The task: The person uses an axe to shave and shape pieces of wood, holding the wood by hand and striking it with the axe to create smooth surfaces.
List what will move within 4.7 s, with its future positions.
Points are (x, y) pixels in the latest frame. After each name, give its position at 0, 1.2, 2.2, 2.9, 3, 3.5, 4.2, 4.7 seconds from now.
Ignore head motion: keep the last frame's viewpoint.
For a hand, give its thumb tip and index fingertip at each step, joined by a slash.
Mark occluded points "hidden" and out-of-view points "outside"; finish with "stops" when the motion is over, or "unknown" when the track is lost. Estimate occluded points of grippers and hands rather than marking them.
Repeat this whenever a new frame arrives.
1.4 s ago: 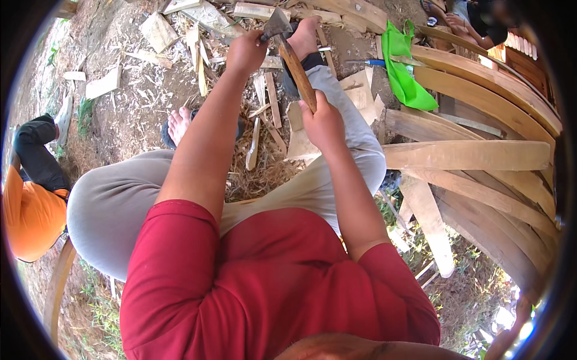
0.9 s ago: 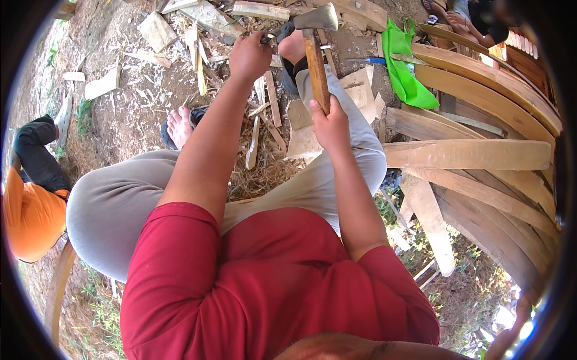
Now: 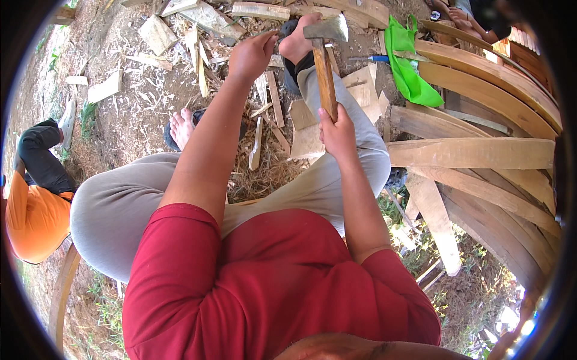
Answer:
axe with wooden handle: (322, 58) (300, 48) (305, 46) (299, 50) (306, 47) (303, 49) (309, 49) (300, 56)
right hand: (321, 110)/(324, 111) (319, 101)/(328, 94) (321, 101)/(330, 96) (320, 102)/(330, 97) (322, 102)/(331, 97) (322, 101)/(331, 97) (318, 103)/(328, 97) (313, 106)/(323, 99)

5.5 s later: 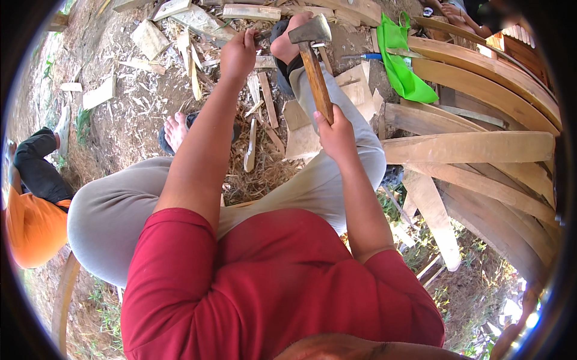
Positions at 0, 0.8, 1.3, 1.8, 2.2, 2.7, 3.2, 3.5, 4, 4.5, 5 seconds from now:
axe with wooden handle: (309, 59) (311, 61) (325, 73) (383, 88) (383, 128) hidden hidden hidden hidden (371, 124) (374, 118)
small dark metal tool: (255, 38) (261, 40) (264, 38) (257, 15) (269, 66) (316, 156) hidden hidden hidden hidden hidden
left hand: (254, 31)/(257, 35) (255, 34)/(258, 39) (268, 43)/(259, 34) (269, 17)/(250, 12) (268, 76)/(264, 64) (311, 167)/(310, 149) (249, 120)/(228, 99) (249, 127)/(234, 108) (254, 143)/(242, 123) (208, 115)/(203, 105) (182, 135)/(177, 132)
right hand: (317, 115)/(322, 113) (316, 115)/(320, 115) (322, 112)/(319, 114) (393, 98)/(380, 95) (392, 121)/(383, 117) (333, 145)/(343, 124) (303, 123)/(295, 128) (496, 100)/(473, 68) (366, 120)/(370, 117) (383, 118)/(378, 117) (386, 112)/(382, 111)

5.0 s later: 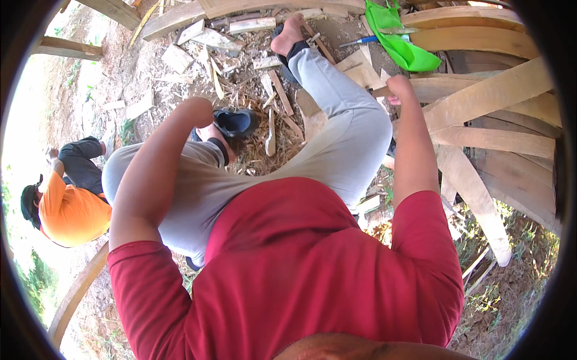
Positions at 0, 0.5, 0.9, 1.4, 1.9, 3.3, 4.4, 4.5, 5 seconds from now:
axe with wooden handle: (380, 92) (377, 90) (377, 91) (378, 93) (377, 94) (449, 93) (282, 81) (296, 73) (322, 73)
pale tapered wooden stick: (270, 132) (270, 132) (270, 132) (274, 137) (238, 80) (103, 75) (158, 62) (157, 60) (148, 72)
left hand: (205, 119)/(202, 119) (249, 135)/(240, 138) (267, 139)/(266, 134) (277, 131)/(273, 132) (241, 60)/(234, 65) (156, 76)/(171, 44) (204, 56)/(227, 46) (200, 56)/(225, 39) (203, 65)/(231, 41)
right hand: (389, 82)/(387, 84) (382, 81)/(381, 82) (384, 83)/(382, 86) (385, 83)/(384, 88) (380, 85)/(380, 90) (437, 94)/(429, 99) (262, 89)/(270, 47) (272, 84)/(281, 52) (308, 64)/(309, 77)

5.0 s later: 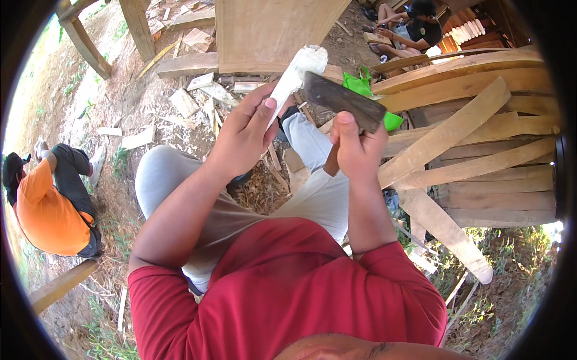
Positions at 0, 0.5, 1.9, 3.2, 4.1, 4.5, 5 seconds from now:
axe with wooden handle: (344, 115) (342, 117) (317, 123) (316, 119) (351, 124) (346, 126) (344, 139)
pale tapered wooden stick: (288, 85) (286, 87) (282, 93) (281, 98) (318, 133) (298, 125) (267, 132)
left hand: (274, 100)/(283, 91) (270, 101)/(282, 90) (273, 113)/(273, 107) (274, 118)/(264, 103) (308, 147)/(304, 133) (292, 136)/(289, 122) (271, 114)/(278, 111)
right hand: (341, 109)/(335, 118) (346, 109)/(340, 124) (309, 127)/(297, 93) (323, 120)/(306, 84) (333, 126)/(342, 108) (331, 131)/(330, 108) (329, 142)/(336, 115)

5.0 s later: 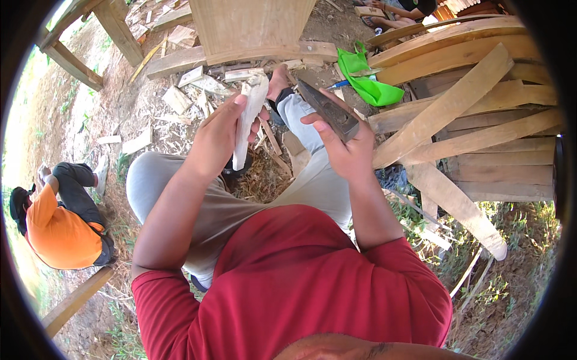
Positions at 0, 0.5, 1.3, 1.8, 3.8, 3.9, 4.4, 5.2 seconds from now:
axe with wooden handle: (333, 117) (313, 134) (307, 136) (300, 132) (279, 130) (281, 119) (283, 121) (290, 111)
pale tapered wooden stick: (248, 119) (253, 106) (251, 118) (246, 128) (239, 121) (239, 122) (238, 123) (239, 117)
left hand: (248, 100)/(259, 96) (256, 101)/(261, 96) (261, 105)/(264, 108) (252, 100)/(264, 104) (238, 89)/(248, 91) (239, 91)/(250, 93) (236, 87)/(246, 98) (231, 86)/(252, 91)
right hand: (316, 122)/(321, 91) (300, 139)/(305, 105) (297, 145)/(294, 107) (302, 145)/(283, 109) (272, 139)/(259, 102) (274, 133)/(260, 97) (280, 128)/(260, 90) (286, 118)/(275, 78)

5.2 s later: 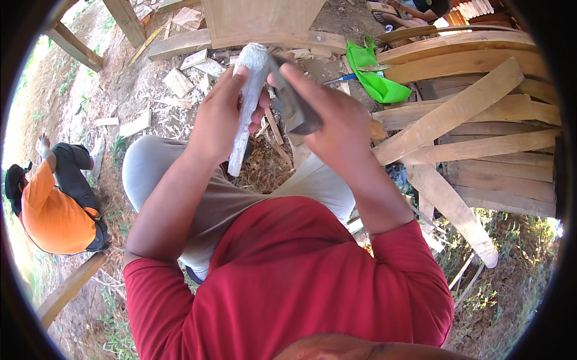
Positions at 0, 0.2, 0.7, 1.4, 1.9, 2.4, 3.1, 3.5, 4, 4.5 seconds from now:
axe with wooden handle: (303, 103) (330, 87) (307, 117) (292, 120) (293, 117) (356, 38) (303, 115) (294, 112) (307, 96) (325, 93)
pale tapered wooden stick: (247, 105) (242, 102) (253, 102) (251, 109) (256, 110) (279, 124) (264, 104) stops
left hand: (241, 71)/(263, 78) (230, 69)/(261, 72) (246, 73)/(267, 85) (242, 73)/(264, 89) (255, 70)/(267, 84) (276, 82)/(281, 101) (264, 73)/(276, 82) (255, 73)/(271, 75) (255, 71)/(272, 84) (263, 77)/(278, 91)
right hand: (297, 110)/(291, 67) (314, 92)/(323, 52) (304, 124)/(291, 93) (284, 131)/(278, 92) (281, 123)/(279, 86) (340, 43)/(350, 23) (272, 133)/(294, 82) (261, 129)/(287, 76) (274, 114)/(293, 66) (306, 99)/(316, 63)

